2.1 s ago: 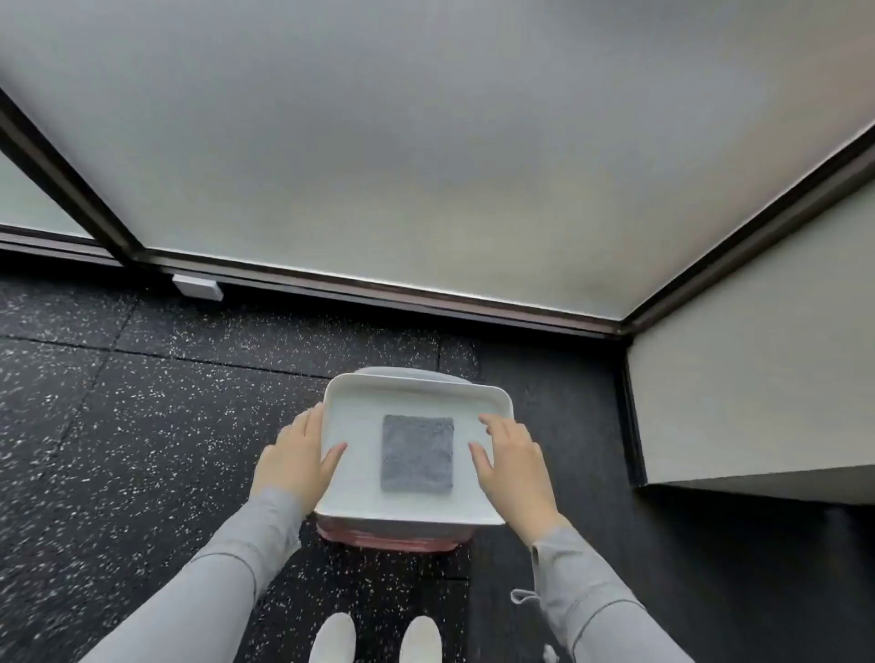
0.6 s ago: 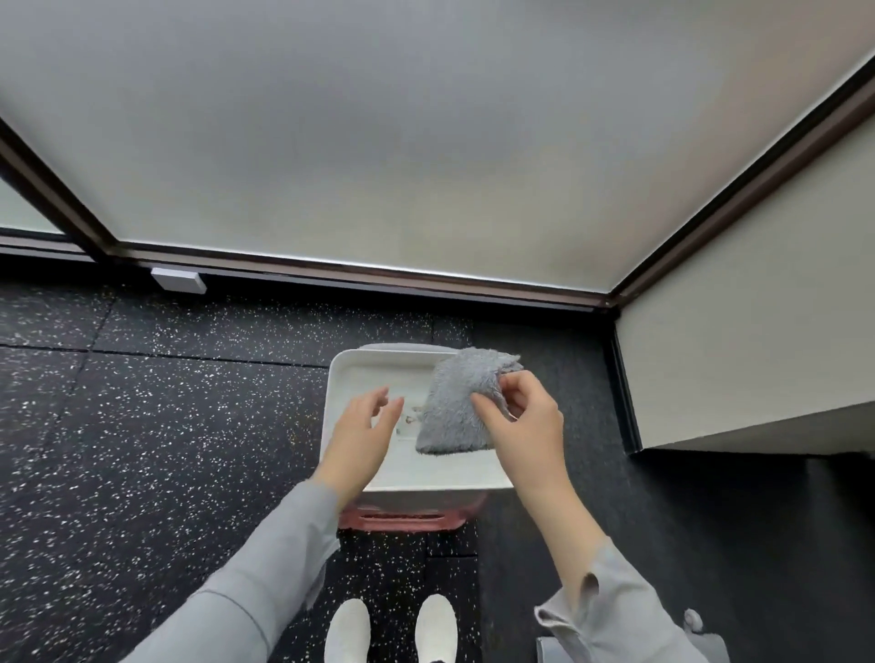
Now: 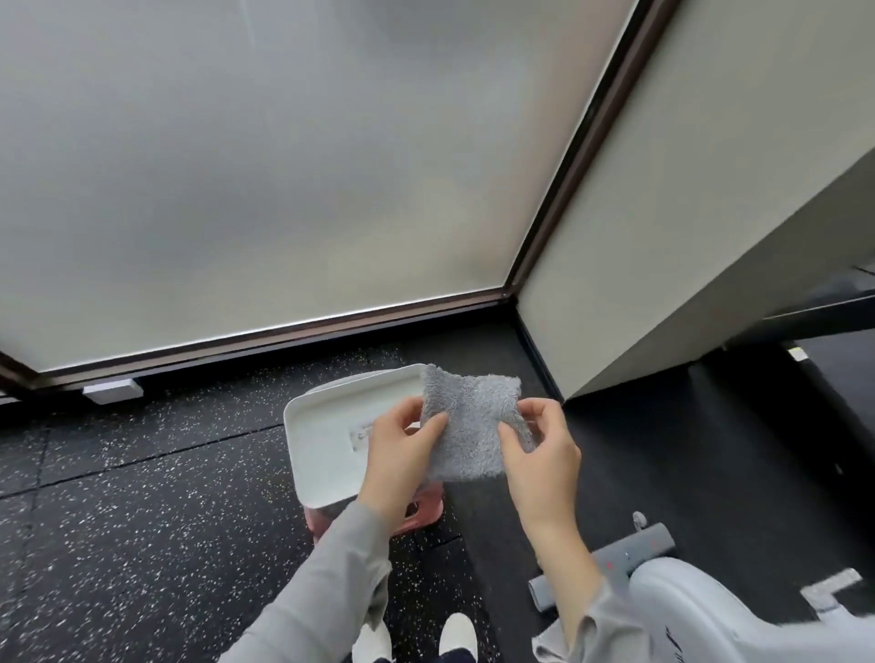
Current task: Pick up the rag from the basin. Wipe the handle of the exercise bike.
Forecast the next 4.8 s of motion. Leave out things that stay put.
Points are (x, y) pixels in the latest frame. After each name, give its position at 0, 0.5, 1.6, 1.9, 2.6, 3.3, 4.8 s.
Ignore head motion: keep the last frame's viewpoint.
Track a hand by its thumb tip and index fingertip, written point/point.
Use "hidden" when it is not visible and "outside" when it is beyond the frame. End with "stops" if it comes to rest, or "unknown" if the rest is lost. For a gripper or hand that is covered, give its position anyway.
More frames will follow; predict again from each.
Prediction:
gray fluffy rag: (472, 424) (722, 514) outside outside outside outside outside
left hand: (446, 417)/(451, 406) (703, 526)/(739, 530) outside outside outside outside outside
right hand: (502, 424)/(511, 409) (701, 551)/(713, 532) outside outside outside outside outside

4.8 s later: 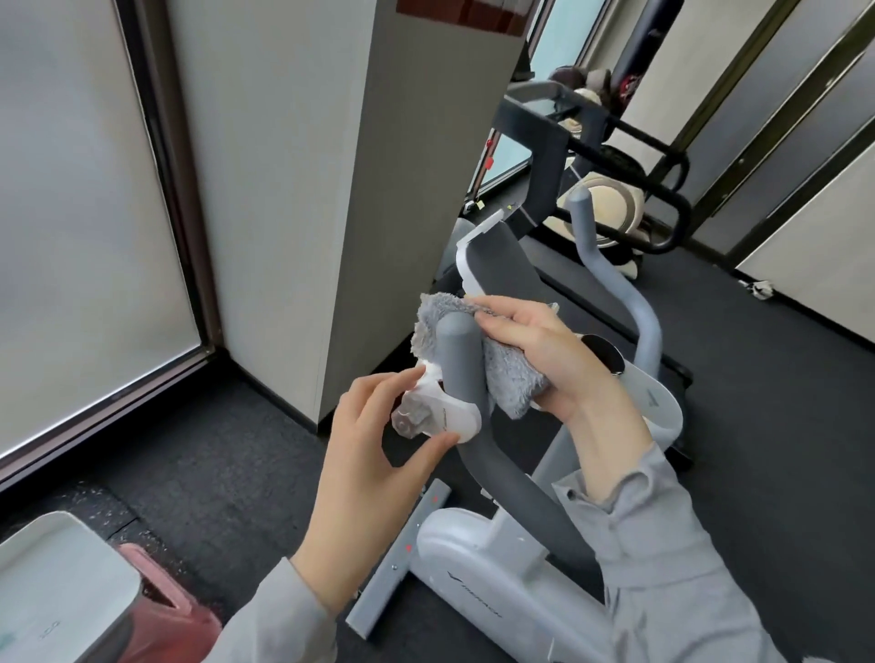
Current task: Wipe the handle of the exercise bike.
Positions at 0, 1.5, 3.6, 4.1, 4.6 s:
gray fluffy rag: (499, 358) (621, 537) hidden hidden (548, 486)
left hand: (454, 435)/(432, 367) (568, 524)/(531, 489) (489, 494)/(507, 461) (468, 433)/(479, 414) (474, 456)/(485, 423)
right hand: (470, 316)/(444, 307) (620, 527)/(604, 502) unknown

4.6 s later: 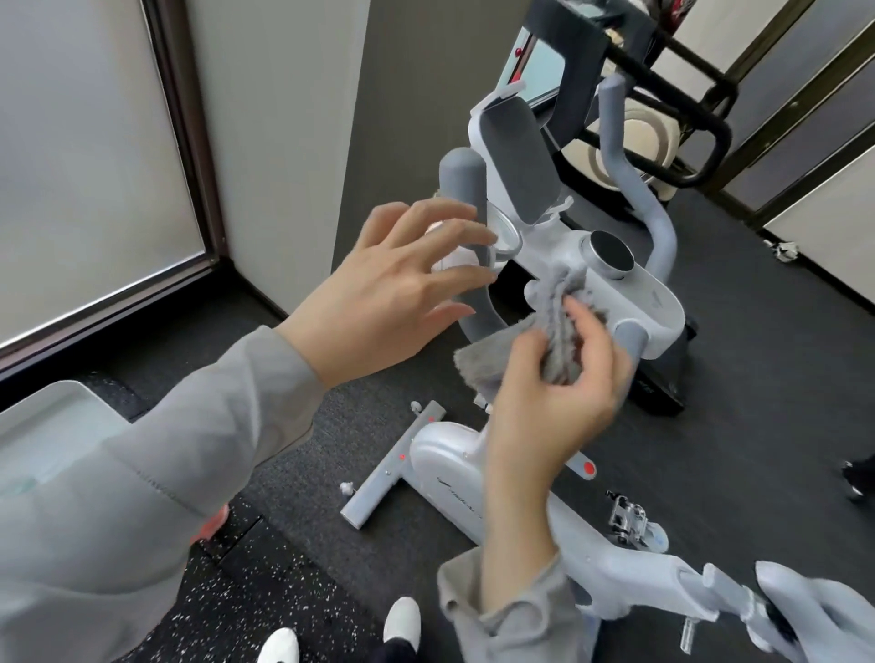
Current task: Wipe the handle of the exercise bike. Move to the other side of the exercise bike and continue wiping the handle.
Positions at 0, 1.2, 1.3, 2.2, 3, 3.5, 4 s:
gray fluffy rag: (540, 335) (596, 396) (599, 396) (624, 343) outside outside outside
left hand: (468, 300)/(483, 272) (587, 412)/(542, 371) (592, 413)/(543, 369) (605, 417)/(540, 371) (555, 661)/(553, 574) outside outside
right hand: (532, 336)/(562, 300) (590, 392)/(557, 395) (594, 390)/(557, 386) (635, 341)/(603, 333) outside/(722, 623) outside outside

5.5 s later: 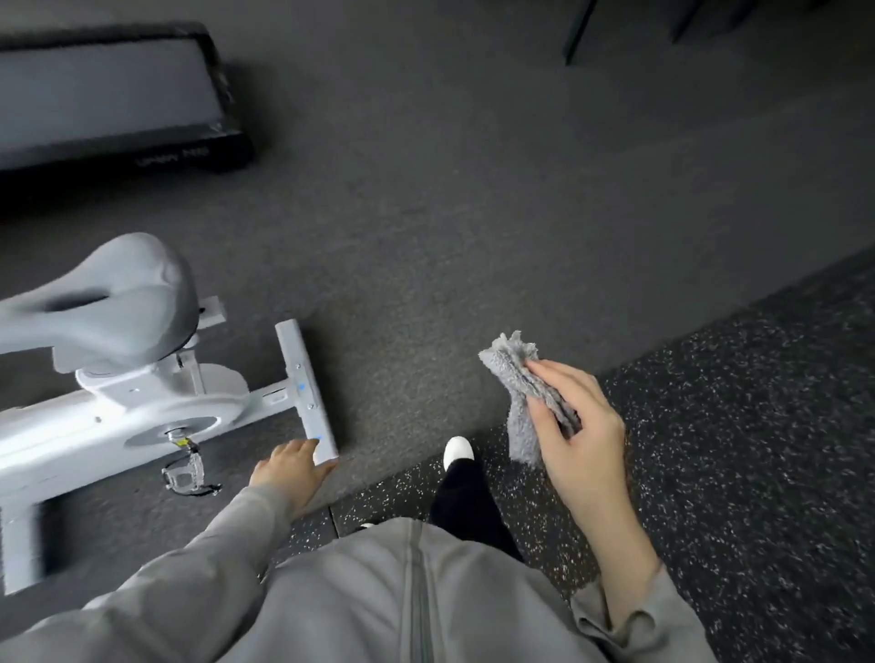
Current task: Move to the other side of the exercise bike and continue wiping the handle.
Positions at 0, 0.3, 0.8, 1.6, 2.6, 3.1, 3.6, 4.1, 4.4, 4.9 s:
gray fluffy rag: (525, 391) (559, 269) (451, 133) outside outside outside outside outside outside outside
left hand: (335, 458)/(316, 436) (381, 382)/(358, 369) (350, 292)/(329, 295) (276, 172)/(257, 192) (122, 139)/(112, 169) (48, 149)/(52, 187) outside outside outside outside
right hand: (532, 397)/(524, 359) (569, 271)/(555, 237) (458, 133)/(441, 110) outside outside outside outside outside outside outside

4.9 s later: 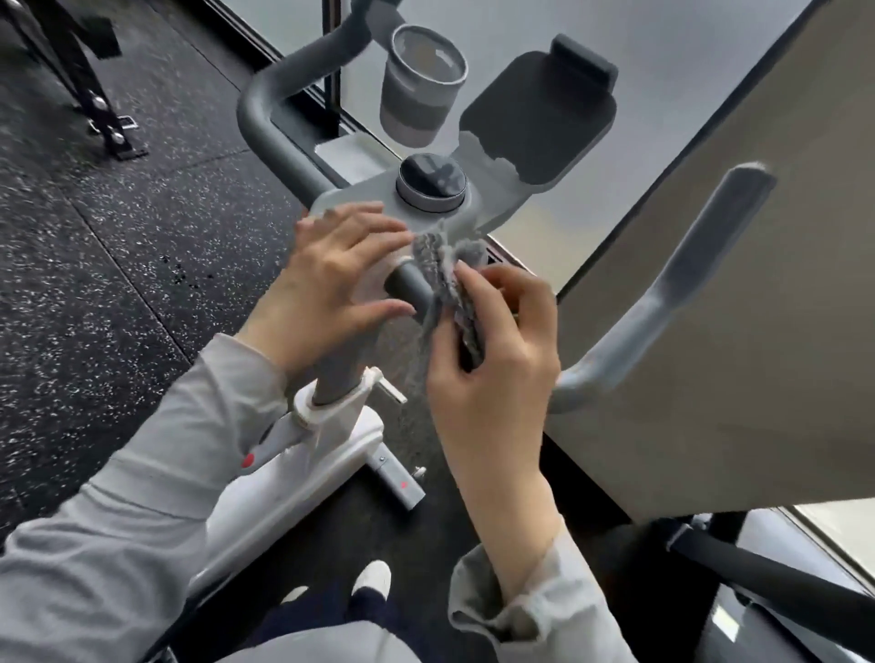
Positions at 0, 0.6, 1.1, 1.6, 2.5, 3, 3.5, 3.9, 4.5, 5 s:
gray fluffy rag: (446, 290) (444, 303) (573, 368) (656, 289) (760, 181) (759, 197) (713, 292) (644, 363) (503, 416) (400, 321)
left hand: (413, 309)/(406, 248) (402, 293)/(411, 254) (452, 329)/(448, 283) (614, 378)/(590, 326) (663, 374)/(650, 311) (663, 376)/(653, 309) (665, 378)/(653, 320) (640, 413)/(632, 329) (440, 361)/(477, 324) (383, 276)/(415, 260)
right hand: (455, 314)/(467, 269) (461, 343)/(451, 296) (606, 391)/(589, 353) (699, 301)/(679, 282) (766, 197)/(747, 166) (763, 201)/(762, 163) (711, 282)/(710, 254) (656, 343)/(636, 323) (510, 396)/(533, 385) (408, 296)/(446, 312)

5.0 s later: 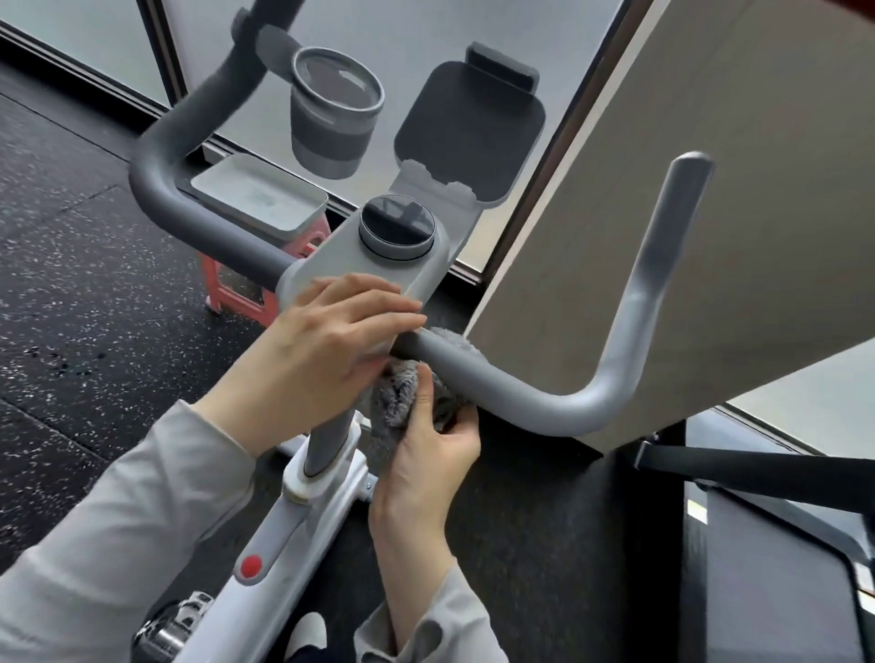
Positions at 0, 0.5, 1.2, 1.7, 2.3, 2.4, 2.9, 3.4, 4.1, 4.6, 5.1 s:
gray fluffy rag: (414, 385) (478, 473) (428, 328) (536, 388) (582, 367) (586, 353) (617, 267) (667, 152) (656, 220) (670, 381) (619, 533)
left hand: (388, 348)/(416, 321) (409, 360)/(416, 333) (396, 360)/(396, 328) (474, 403)/(459, 353) (532, 423)/(516, 383) (532, 425)/(515, 380) (534, 418)/(526, 380) (535, 415)/(524, 385) (535, 424)/(519, 386) (509, 438)/(514, 369) (469, 585)/(449, 497)
right hand: (426, 364)/(450, 357) (466, 479)/(491, 439) (409, 311)/(433, 326) (519, 372)/(531, 378) (578, 356)/(588, 352) (589, 347)/(592, 341) (633, 272)/(611, 258) (673, 159)/(662, 135) (664, 230)/(653, 200) (661, 389)/(683, 346) (610, 539)/(627, 498)

